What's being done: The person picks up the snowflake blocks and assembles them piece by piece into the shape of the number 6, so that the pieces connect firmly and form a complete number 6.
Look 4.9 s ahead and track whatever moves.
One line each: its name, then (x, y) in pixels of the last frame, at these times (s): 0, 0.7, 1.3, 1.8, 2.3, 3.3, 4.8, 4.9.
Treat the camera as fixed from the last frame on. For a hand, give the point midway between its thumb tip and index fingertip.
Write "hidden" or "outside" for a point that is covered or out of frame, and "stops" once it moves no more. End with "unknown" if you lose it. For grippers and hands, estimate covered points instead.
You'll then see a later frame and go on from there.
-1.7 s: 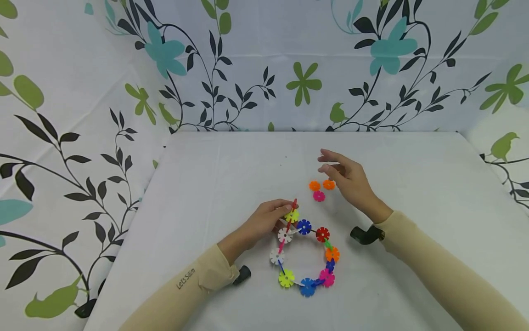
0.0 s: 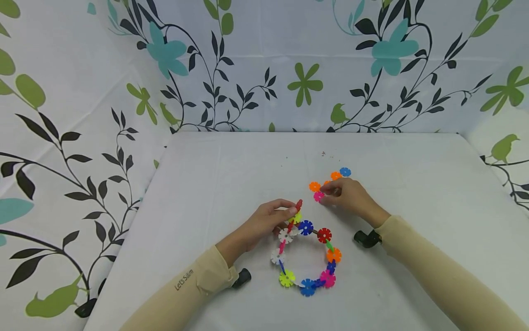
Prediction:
pink snowflake block: (319, 197) (314, 195) (311, 188) (305, 193) (305, 192) (297, 197) (283, 197) (283, 197)
left hand: (293, 210) (296, 212) (293, 214) (293, 213) (294, 210) (290, 202) (279, 200) (279, 200)
right hand: (317, 196) (312, 194) (311, 187) (306, 191) (304, 192) (299, 195) (336, 149) (331, 154)

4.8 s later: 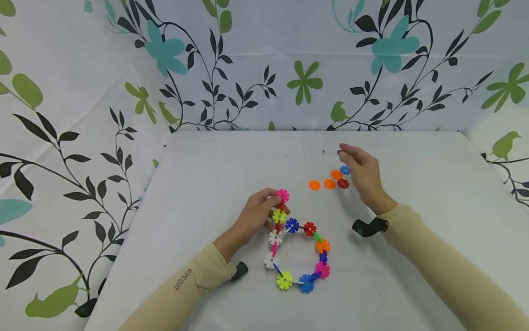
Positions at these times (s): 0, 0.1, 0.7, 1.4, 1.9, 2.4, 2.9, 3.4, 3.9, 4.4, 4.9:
orange snowflake block: (314, 185) (314, 185) (314, 185) (314, 185) (313, 188) (302, 190) (297, 191) (294, 193) stops
right hand: (336, 148) (331, 153) (316, 169) (310, 186) (310, 187) (299, 190) (294, 192) (292, 194) (294, 193) (292, 194) (293, 198)

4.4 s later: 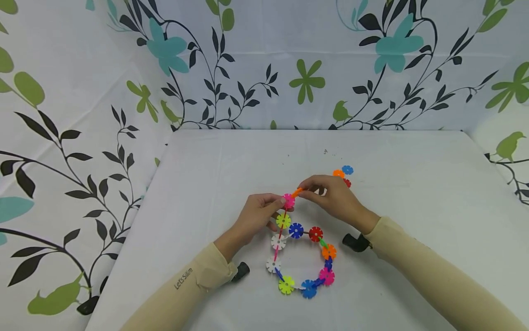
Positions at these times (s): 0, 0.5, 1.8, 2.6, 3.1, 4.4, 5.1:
red snowflake block: (347, 183) (347, 183) (347, 183) (347, 183) (345, 183) (316, 192) (303, 193)
right hand: (294, 193) (294, 197) (317, 170) (344, 161) (343, 176) (314, 189) (304, 190)

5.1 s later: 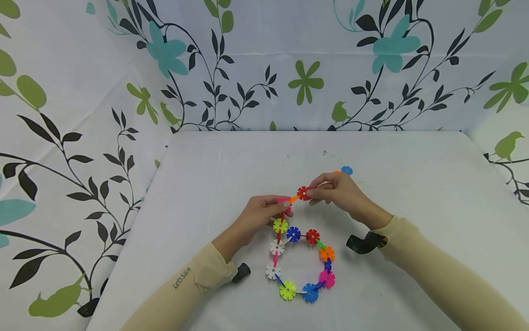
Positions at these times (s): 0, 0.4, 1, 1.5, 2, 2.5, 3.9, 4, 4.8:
pink snowflake block: (284, 204) (284, 205) (283, 209) (284, 212) (282, 216) (279, 216) stops
orange snowflake block: (294, 199) (293, 199) (292, 200) (291, 204) (289, 207) (288, 207) stops
red snowflake block: (303, 193) (301, 194) (300, 194) (298, 197) (295, 201) (294, 201) stops
right hand: (304, 191) (301, 191) (299, 192) (298, 196) (297, 198) (305, 181) (328, 178) (328, 180) (327, 186)

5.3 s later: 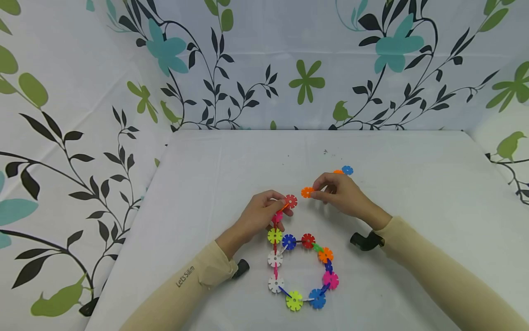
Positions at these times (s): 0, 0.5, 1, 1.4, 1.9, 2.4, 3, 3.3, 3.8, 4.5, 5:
orange snowflake block: (308, 192) (303, 194) (302, 195) (301, 199) (299, 201) stops
right hand: (308, 193) (304, 196) (301, 197) (299, 201) (298, 205) (298, 204) (313, 179) (335, 156) (349, 146) (353, 158) (342, 169)

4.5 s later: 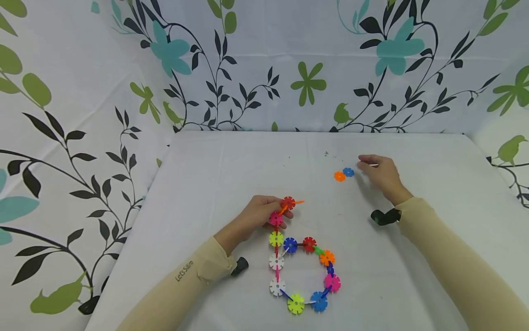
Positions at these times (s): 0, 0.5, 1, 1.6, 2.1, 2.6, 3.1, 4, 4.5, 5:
light blue snowflake block: (348, 172) (348, 171) (351, 172) (335, 182) (313, 196) (310, 197) (310, 198) (307, 201) stops
right hand: (354, 160) (343, 171) (345, 172) (332, 178) (311, 192) (307, 195) (307, 196) (305, 199) stops

